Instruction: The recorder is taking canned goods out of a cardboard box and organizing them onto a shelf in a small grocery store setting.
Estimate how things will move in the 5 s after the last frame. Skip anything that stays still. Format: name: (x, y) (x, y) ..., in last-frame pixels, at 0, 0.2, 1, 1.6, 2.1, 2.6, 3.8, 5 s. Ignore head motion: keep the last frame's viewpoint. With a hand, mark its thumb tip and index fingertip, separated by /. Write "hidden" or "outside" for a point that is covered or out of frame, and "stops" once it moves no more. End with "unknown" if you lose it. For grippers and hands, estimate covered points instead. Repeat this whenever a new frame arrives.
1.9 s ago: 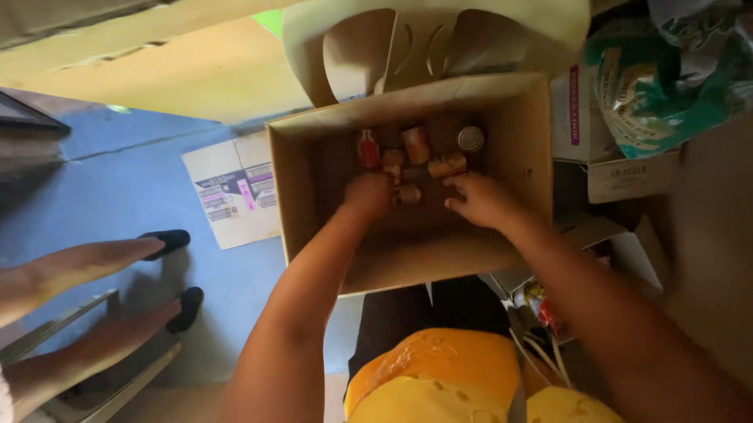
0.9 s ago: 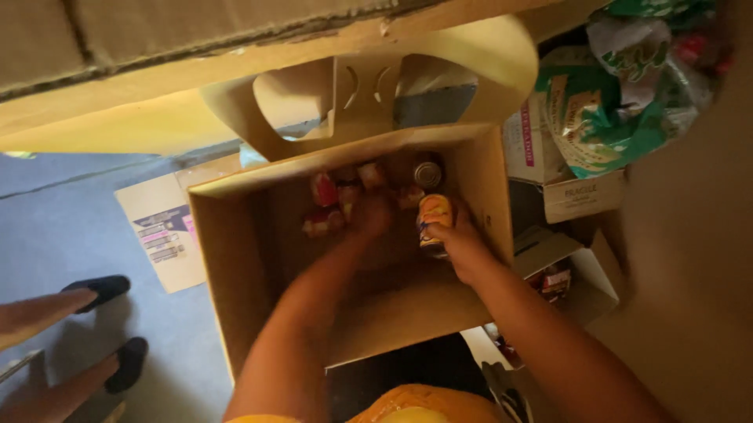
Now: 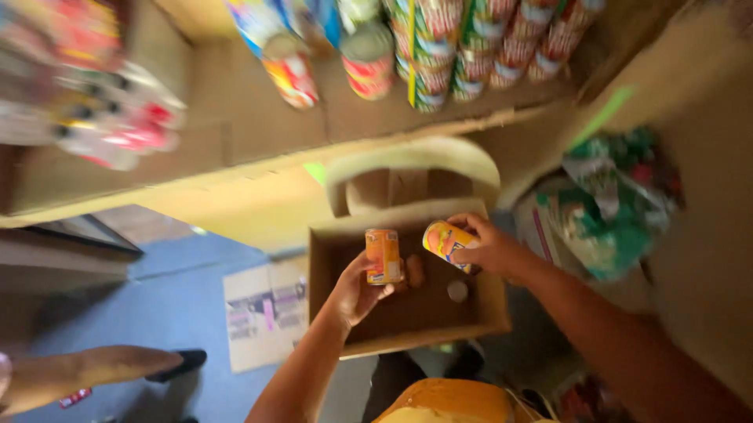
yellow Argentina meat loaf can: (448, 243) (437, 209) hidden hidden hidden hidden hidden hidden
yellow Argentina meat loaf can: (382, 256) (362, 229) hidden hidden hidden hidden hidden outside
left hand: (376, 262)/(388, 245) (340, 242)/(358, 207) unknown
right hand: (453, 258)/(448, 226) (447, 222)/(442, 176) unknown

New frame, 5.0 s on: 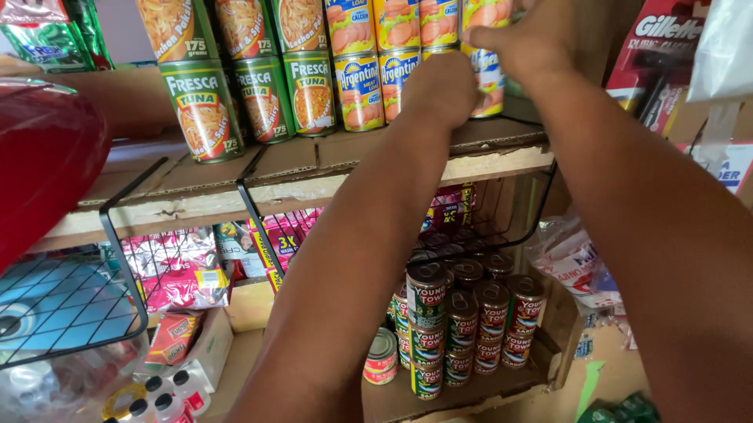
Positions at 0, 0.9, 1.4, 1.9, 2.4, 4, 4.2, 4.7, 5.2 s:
yellow Argentina meat loaf can: (486, 18) outside (476, 2) (476, 4) (473, 5) hidden hidden hidden hidden
yellow Argentina meat loaf can: (487, 82) (493, 54) (475, 50) (474, 48) (475, 48) hidden hidden hidden hidden
left hand: (486, 101)/(464, 83) (483, 83)/(480, 76) (477, 95)/(477, 92) (475, 88)/(478, 79) (481, 89)/(480, 83) (459, 233)/(451, 225) outside/(455, 401) outside outside
right hand: (468, 35)/(493, 13) (478, 13)/(487, 7) (464, 28)/(491, 18) (464, 22)/(478, 8) (464, 20)/(477, 12) (505, 214)/(509, 207) (466, 410)/(451, 370) outside outside

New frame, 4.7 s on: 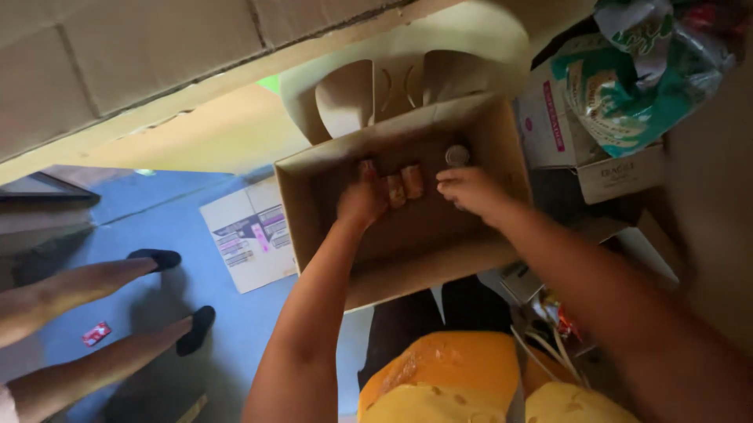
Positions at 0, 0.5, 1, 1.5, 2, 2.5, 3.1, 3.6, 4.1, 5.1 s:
yellow Argentina meat loaf can: (413, 181) (416, 170) (419, 161) (367, 175) (401, 262) hidden hidden hidden hidden hidden
red Lucky 7 can: (472, 217) (465, 193) (453, 185) (434, 173) (466, 174) hidden hidden hidden hidden hidden
orange Argentina tocino can: (456, 156) (456, 156) (456, 156) (456, 156) (456, 156) (456, 156) (456, 156) (456, 156) (456, 156) (471, 148)
left hand: (381, 183)/(371, 180) (426, 177)/(420, 174) (436, 176)/(431, 161) (345, 155)/(374, 144) (397, 209)/(382, 116) unknown
right hand: (439, 189)/(435, 181) (467, 187)/(467, 178) (459, 197)/(458, 195) (453, 154)/(442, 144) (480, 132)/(470, 73) unknown

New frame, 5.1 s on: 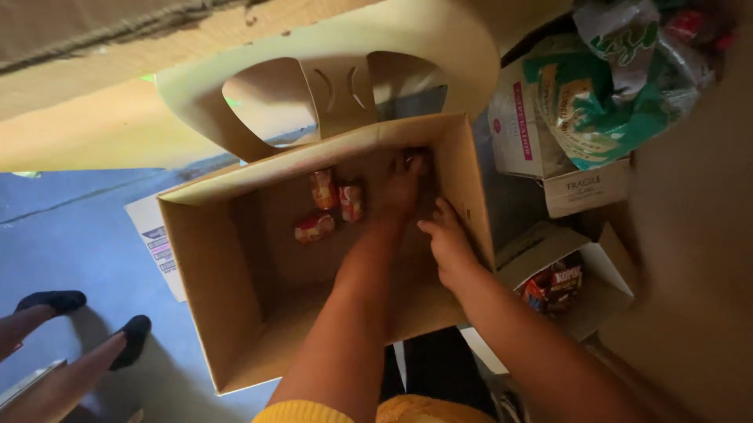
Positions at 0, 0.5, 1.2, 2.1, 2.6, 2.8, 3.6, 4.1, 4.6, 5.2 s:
orange Argentina tocino can: (413, 162) (410, 219) (412, 223) (404, 215) (422, 208) (418, 206) (407, 222) hidden hidden hidden
small red can: (322, 188) (322, 188) (342, 185) (375, 235) (411, 240) (406, 236) (389, 237) outside outside outside
small Lucky 7 can: (314, 228) (314, 228) (314, 228) (314, 228) (331, 227) (340, 227) (330, 222) hidden outside hidden
small Lucky 7 can: (352, 201) (352, 201) (352, 201) (352, 201) (352, 201) (352, 201) (353, 251) hidden outside hidden
left hand: (407, 183)/(403, 162) (388, 172)/(380, 169) (367, 166)/(354, 153) (355, 274)/(379, 235) (356, 221)/(372, 205) (371, 225)/(386, 210) (358, 253)/(359, 231) outside outside unknown
right hand: (423, 222)/(438, 197) (400, 224)/(399, 213) (398, 228)/(405, 218) (411, 216)/(385, 212) (419, 207)/(406, 212) (417, 207)/(404, 211) (409, 219)/(389, 217) outside unknown

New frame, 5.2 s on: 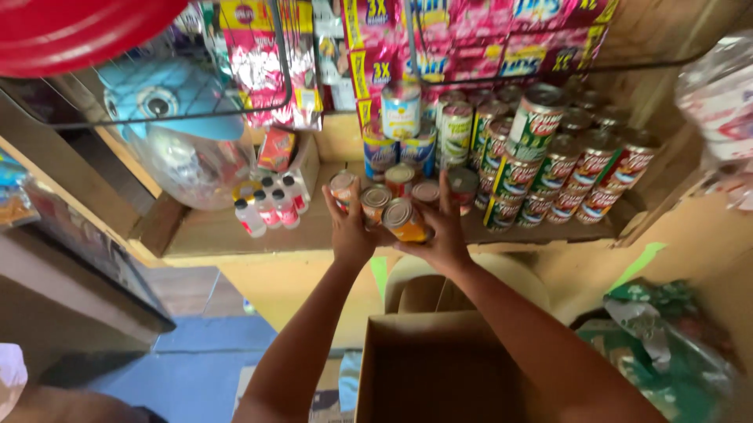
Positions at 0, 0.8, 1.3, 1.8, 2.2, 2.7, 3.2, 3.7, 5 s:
orange Argentina tocino can: (405, 221) (445, 191) outside outside outside outside outside outside outside
small red can: (426, 196) (437, 204) (443, 209) stops
small Lucky 7 can: (344, 190) (361, 204) (373, 213) stops
small Lucky 7 can: (375, 204) (404, 216) stops
left hand: (387, 229)/(356, 180) (400, 210)/(365, 172) outside outside outside outside outside outside outside
right hand: (396, 247)/(408, 198) (426, 214)/(462, 169) outside outside outside outside outside outside outside

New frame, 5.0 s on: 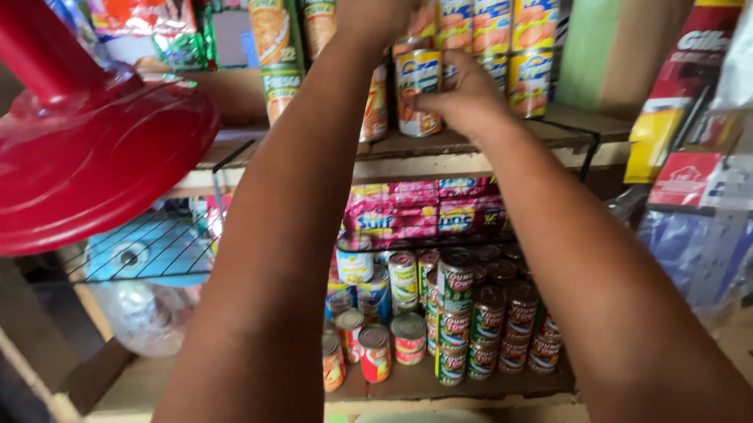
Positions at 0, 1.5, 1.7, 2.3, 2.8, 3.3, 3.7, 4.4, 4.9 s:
yellow Argentina meat loaf can: (418, 20) (420, 34) (427, 33) hidden hidden hidden hidden hidden (414, 67)
orange Argentina tocino can: (419, 93) (419, 93) (422, 90) (418, 110) stops
small Lucky 7 can: (305, 354) (305, 354) (305, 354) (305, 354) (305, 354) (290, 349) (276, 348) (293, 377) (386, 338)
small Lucky 7 can: (332, 361) (332, 361) (332, 361) (332, 361) (332, 361) (313, 369) (311, 378) (364, 360) (484, 301)
left hand: outside (419, 23)/(402, 26) (424, 23)/(408, 28) unknown
right hand: (414, 102)/(432, 60) (413, 105)/(433, 54) (414, 104)/(436, 47) (408, 99)/(446, 64) (372, 275)/(378, 254) (323, 376)/(306, 346) (301, 385)/(281, 354) (364, 384)/(365, 375) (447, 363)/(457, 325)

